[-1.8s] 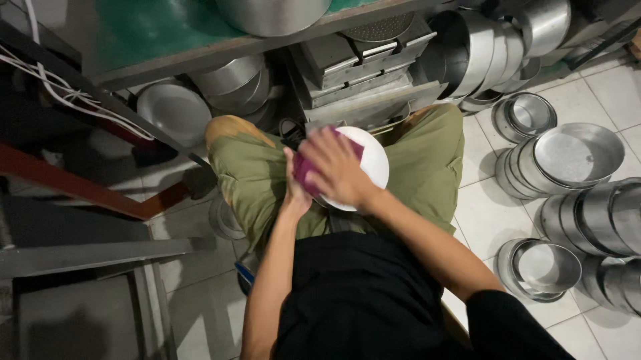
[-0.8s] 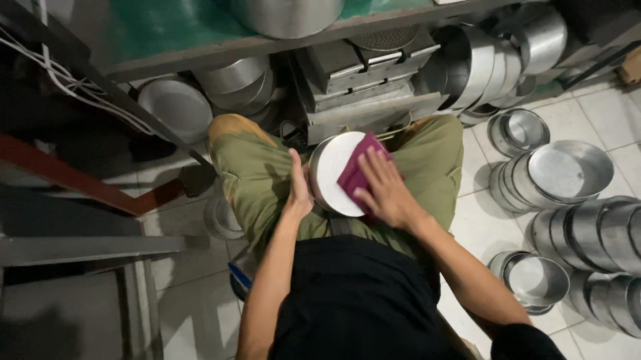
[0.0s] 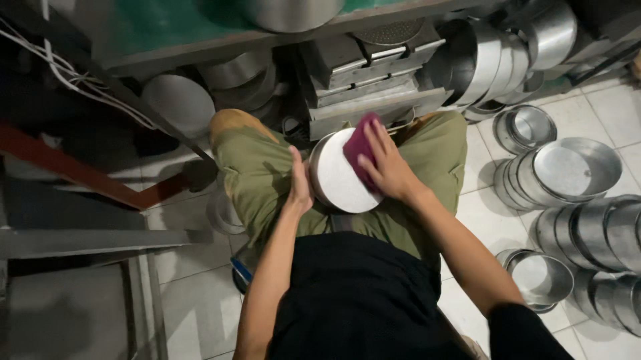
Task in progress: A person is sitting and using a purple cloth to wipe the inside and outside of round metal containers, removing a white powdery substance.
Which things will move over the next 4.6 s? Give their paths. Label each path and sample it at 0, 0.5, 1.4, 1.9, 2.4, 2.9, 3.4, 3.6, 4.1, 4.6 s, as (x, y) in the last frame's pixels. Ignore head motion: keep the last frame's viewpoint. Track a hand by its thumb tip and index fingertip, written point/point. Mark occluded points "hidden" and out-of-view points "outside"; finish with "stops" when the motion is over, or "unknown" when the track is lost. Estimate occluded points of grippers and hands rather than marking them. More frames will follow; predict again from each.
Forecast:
round aluminum pan: (349, 171) (352, 178) (354, 182) (360, 185) (358, 182) (362, 189) (363, 181) (358, 179) (356, 178) (350, 179)
purple cloth: (364, 148) (349, 154) (381, 163) (362, 175) (396, 164) (378, 174) (401, 171) (389, 169) (367, 172) (381, 167)
left hand: (291, 154)/(331, 153) (298, 197)/(334, 168) (307, 198)/(333, 202) (308, 188)/(330, 194) (306, 189)/(326, 206) (315, 189)/(341, 184) (330, 181)/(322, 205) (319, 175)/(327, 180) (302, 166)/(335, 166) (303, 167)/(335, 180)
right hand: (361, 164)/(364, 131) (338, 176)/(334, 149) (370, 160)/(359, 138) (320, 197)/(308, 170) (393, 145)/(387, 143) (325, 204)/(316, 177) (395, 151)/(390, 146) (387, 153)/(381, 159) (318, 185)/(314, 158) (383, 153)/(367, 142)

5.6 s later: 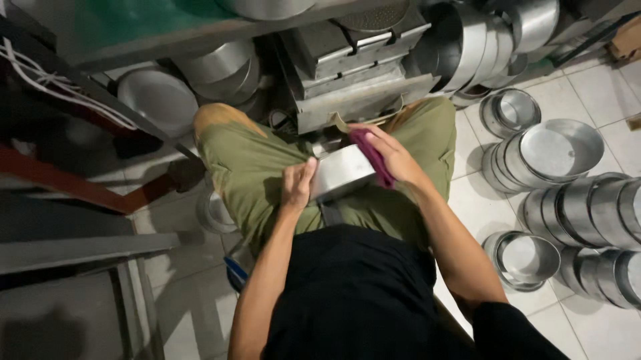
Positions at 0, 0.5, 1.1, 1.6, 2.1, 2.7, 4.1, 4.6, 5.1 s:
purple cloth: (372, 156) (366, 155) (354, 156) (369, 151) (384, 150) (369, 150) (362, 152) (356, 153) (367, 147)
left hand: (315, 163)/(313, 188) (311, 165)/(315, 195) (287, 167)/(321, 181) (299, 152)/(318, 158) (308, 167)/(313, 180) (320, 162)/(315, 187) (281, 184)/(317, 161) (277, 167)/(304, 144) (291, 157)/(309, 171)
right hand: (368, 139)/(349, 130) (312, 180)/(299, 147) (346, 150)/(337, 128) (320, 161)/(319, 143) (367, 135)/(363, 141) (363, 134)/(355, 133) (332, 149)/(325, 130) (311, 170)/(311, 144) (357, 129)/(346, 124)

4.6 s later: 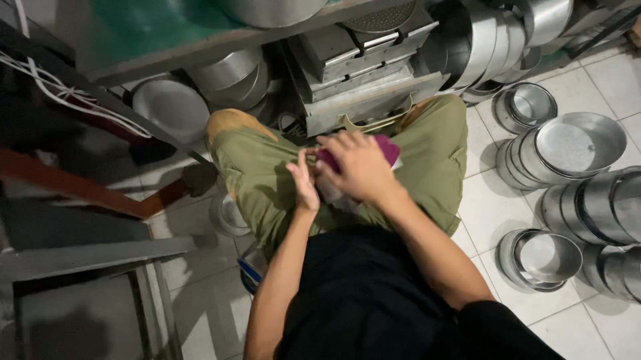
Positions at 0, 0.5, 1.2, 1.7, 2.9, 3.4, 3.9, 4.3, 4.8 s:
purple cloth: (366, 155) (377, 149) (374, 151) (348, 169) (349, 157) (379, 148) (358, 158) (355, 160) (362, 148)
left hand: (287, 171)/(314, 148) (300, 161)/(319, 174) (301, 159)/(315, 170) (312, 162)/(319, 173) (316, 158)/(320, 175) (293, 155)/(314, 177) (303, 155)/(318, 176) (308, 154)/(318, 178) (293, 153)/(312, 171)
right hand: (321, 173)/(320, 148) (366, 131)/(355, 127) (366, 141)/(362, 148) (320, 162)/(336, 163) (346, 148)/(338, 136) (375, 134)/(358, 131) (308, 181)/(308, 172) (342, 170)/(339, 150) (359, 153)/(357, 132)

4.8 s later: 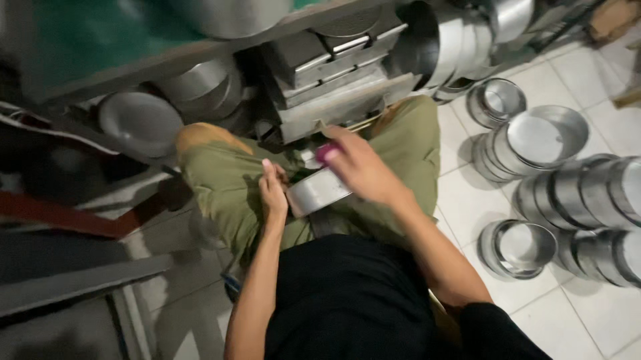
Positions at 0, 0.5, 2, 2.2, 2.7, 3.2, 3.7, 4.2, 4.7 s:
round aluminum pan: (324, 189) (325, 185) (326, 175) (326, 177) (325, 182) (326, 173) (319, 179) (311, 175) (320, 174)
purple cloth: (333, 156) (319, 172) (333, 157) (332, 148) (327, 155) (347, 145) (319, 151) (315, 137) (318, 145)
left hand: (265, 163)/(287, 179) (277, 161)/(291, 178) (286, 178)/(294, 206) (296, 176)/(300, 202) (292, 175)/(297, 196) (293, 176)/(294, 204) (278, 177)/(299, 195) (264, 172)/(288, 176) (281, 163)/(296, 171)
right hand: (330, 161)/(327, 140) (305, 177)/(303, 149) (288, 187)/(278, 159) (313, 161)/(305, 145) (305, 185)/(287, 155) (344, 131)/(338, 126) (298, 170)/(293, 148) (318, 145)/(317, 124) (318, 156)/(311, 135)

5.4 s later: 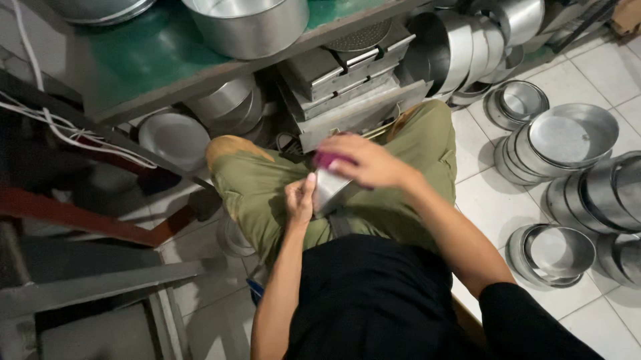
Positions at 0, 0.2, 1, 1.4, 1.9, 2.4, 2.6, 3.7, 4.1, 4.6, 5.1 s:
round aluminum pan: (340, 186) (347, 183) (347, 183) (345, 182) (342, 178) (336, 185) (331, 179) (326, 161) (323, 164) (332, 181) (337, 180)
purple cloth: (337, 160) (372, 163) (356, 159) (346, 157) (362, 152) (337, 161) (354, 157) (355, 171) (337, 200) (332, 159) (332, 159)
left hand: (315, 179)/(314, 201) (316, 182)/(313, 202) (326, 180)/(322, 199) (317, 178)/(317, 201) (313, 175)/(316, 194) (297, 177)/(312, 188) (288, 175)/(299, 184) (288, 164)/(299, 159) (280, 167)/(282, 155) (294, 182)/(299, 153) (301, 179)/(304, 154)
right hand: (331, 169)/(321, 156) (360, 146)/(355, 160) (351, 149)/(341, 148) (323, 173)/(318, 150) (353, 136)/(347, 147) (310, 186)/(299, 168) (346, 151)/(336, 143) (358, 166)/(363, 168) (324, 221)/(330, 212) (339, 173)/(338, 159) (336, 170)/(327, 152)

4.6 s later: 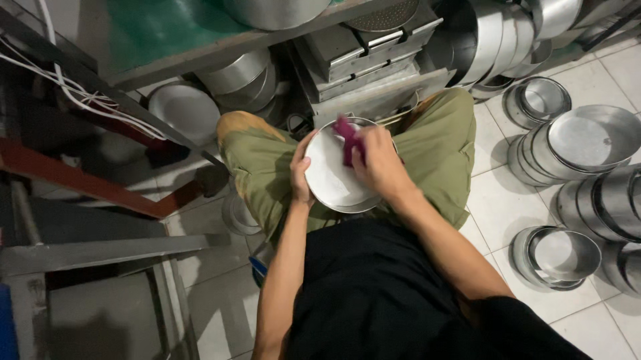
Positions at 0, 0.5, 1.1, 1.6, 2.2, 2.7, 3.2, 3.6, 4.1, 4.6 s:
round aluminum pan: (349, 165) (353, 165) (355, 168) (355, 166) (354, 165) (356, 166) (354, 168) (353, 170) (361, 170) (356, 169)
purple cloth: (351, 142) (349, 143) (338, 153) (340, 158) (343, 151) (338, 175) (336, 149) (327, 173) (369, 147) (336, 196)
left hand: (310, 163)/(316, 133) (317, 161)/(322, 135) (319, 160)/(327, 135) (320, 159)/(327, 133) (320, 157)/(326, 133) (318, 156)/(324, 133) (317, 161)/(324, 135) (315, 164)/(323, 135) (327, 162)/(333, 136) (318, 162)/(327, 135)
right hand: (356, 157)/(356, 143) (353, 154)/(345, 135) (345, 159)/(338, 144) (349, 172)/(352, 159) (351, 182)/(347, 171) (346, 186)/(337, 178) (337, 170)/(330, 153) (331, 192)/(319, 190) (369, 170)/(367, 154) (327, 198)/(329, 190)

